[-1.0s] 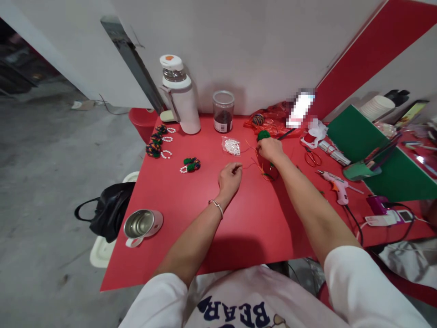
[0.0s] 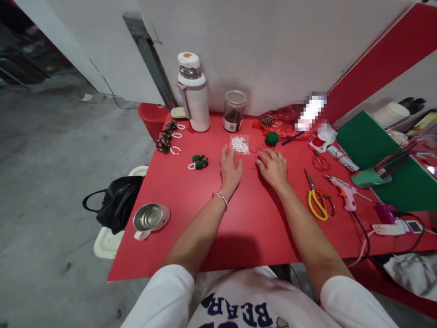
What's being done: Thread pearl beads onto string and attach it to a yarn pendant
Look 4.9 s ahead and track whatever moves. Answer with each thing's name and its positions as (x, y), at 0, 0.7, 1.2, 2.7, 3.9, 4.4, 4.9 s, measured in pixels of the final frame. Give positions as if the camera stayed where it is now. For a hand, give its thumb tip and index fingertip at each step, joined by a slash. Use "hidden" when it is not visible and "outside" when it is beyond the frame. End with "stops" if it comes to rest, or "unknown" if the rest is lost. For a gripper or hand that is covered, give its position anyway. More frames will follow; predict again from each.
clear bag of pearl beads: (240, 144) (239, 147) (255, 159) stops
multicolored yarn ball: (267, 120) (267, 120) (267, 120) (267, 120) (286, 104) (270, 177) (273, 179)
thin multicolored yarn strand: (259, 149) (259, 149) (283, 165) (279, 152) (279, 166) stops
left hand: (239, 160)/(237, 149) (243, 161)/(242, 154) (255, 171)/(255, 168) (246, 165)/(249, 165) (249, 160)/(249, 171) (244, 159)/(248, 164) (204, 170)/(202, 158)
right hand: (258, 159)/(258, 152) (256, 158)/(252, 150) (297, 155)/(293, 151) (277, 151)/(274, 146) (278, 112)/(288, 99) (266, 180)/(267, 167) (221, 175)/(217, 161)

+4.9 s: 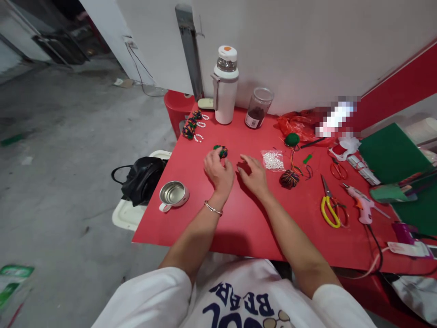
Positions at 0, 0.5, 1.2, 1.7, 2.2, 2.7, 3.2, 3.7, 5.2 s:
yarn pendant with pearl loop: (221, 151) (220, 152) (233, 154) (236, 156) (241, 168) (238, 171) (236, 171) (237, 171) (193, 153)
left hand: (225, 160)/(224, 148) (211, 158)/(208, 142) (222, 157)/(222, 144) (228, 155)/(230, 147) (236, 160)/(240, 152) (231, 164)/(235, 158) (231, 163)/(234, 157) (230, 166)/(235, 159) (195, 144)/(205, 144)
right hand: (239, 167)/(237, 154) (218, 158)/(219, 136) (232, 159)/(234, 139) (234, 162)/(236, 144) (246, 165)/(241, 154) (246, 163)/(244, 160) (245, 170)/(244, 169) (247, 172)/(244, 169) (195, 158)/(193, 157)

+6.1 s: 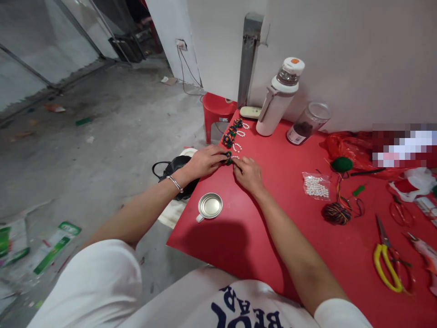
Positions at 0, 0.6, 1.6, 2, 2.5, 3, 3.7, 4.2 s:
left hand: (223, 162)/(228, 160) (226, 163)/(226, 149) (226, 157)/(224, 148) (219, 154)/(219, 153) (219, 158)/(224, 149) (218, 161)/(224, 146) (218, 159)/(221, 146) (217, 160)/(216, 160)
right hand: (236, 164)/(231, 160) (236, 163)/(232, 158) (235, 162)/(230, 156) (229, 166)/(222, 156) (227, 163)/(220, 155) (227, 163)/(221, 156) (226, 166)/(220, 160) (226, 166)/(220, 160)

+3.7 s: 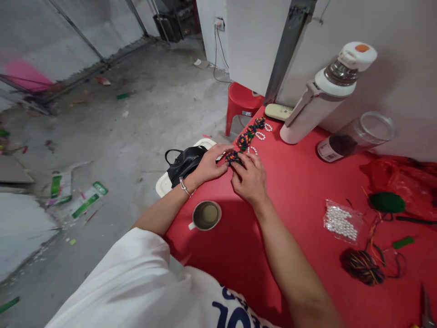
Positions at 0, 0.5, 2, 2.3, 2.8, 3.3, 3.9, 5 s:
left hand: (228, 161)/(235, 148) (227, 162)/(226, 162) (231, 162)/(228, 161) (232, 163)/(233, 153) (232, 159)/(235, 151) (233, 161)/(234, 154) (235, 168)/(236, 147) (236, 164)/(239, 152)
right hand: (235, 171)/(231, 163) (235, 171)/(230, 163) (238, 162)/(236, 160) (238, 162)/(235, 163) (238, 165)/(234, 164) (237, 165)/(234, 163) (252, 164)/(245, 161) (242, 167)/(239, 166)

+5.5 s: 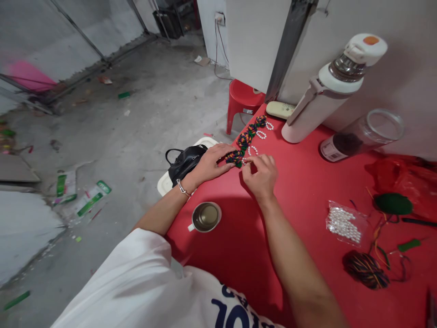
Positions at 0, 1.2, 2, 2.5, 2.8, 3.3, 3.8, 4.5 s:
multicolored yarn ball: (365, 270) (365, 270) (365, 270) (365, 270) (365, 270) (365, 270) (364, 269) (398, 278)
left hand: (236, 164)/(239, 151) (233, 165)/(237, 146) (227, 160)/(233, 143) (215, 159)/(220, 127) (268, 287)/(287, 263) (338, 253)/(341, 248) (332, 222)/(339, 218) (336, 224)/(349, 209)
right hand: (249, 164)/(244, 163) (252, 164)/(247, 164) (263, 157)/(257, 154) (270, 187)/(263, 181) (270, 212)/(261, 205) (323, 295)/(311, 291) (424, 314)/(416, 289) (395, 286)/(426, 282)

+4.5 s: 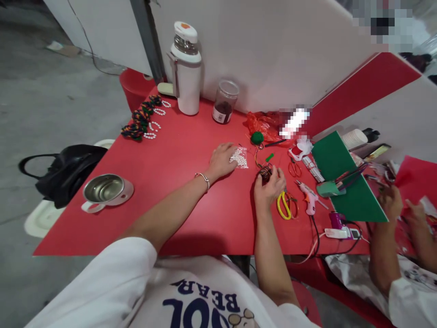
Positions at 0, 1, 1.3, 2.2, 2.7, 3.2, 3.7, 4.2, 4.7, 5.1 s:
left hand: (234, 161)/(238, 149) (228, 150)/(231, 145) (230, 151)/(231, 146) (237, 146)/(231, 151) (236, 147)/(236, 153) (236, 148)/(235, 156) (239, 149)/(235, 157) stops
right hand: (260, 175)/(270, 166) (247, 157)/(243, 159) (246, 157)/(243, 156) (240, 151)/(239, 156) (239, 152)/(238, 155) (235, 155)/(235, 157) stops

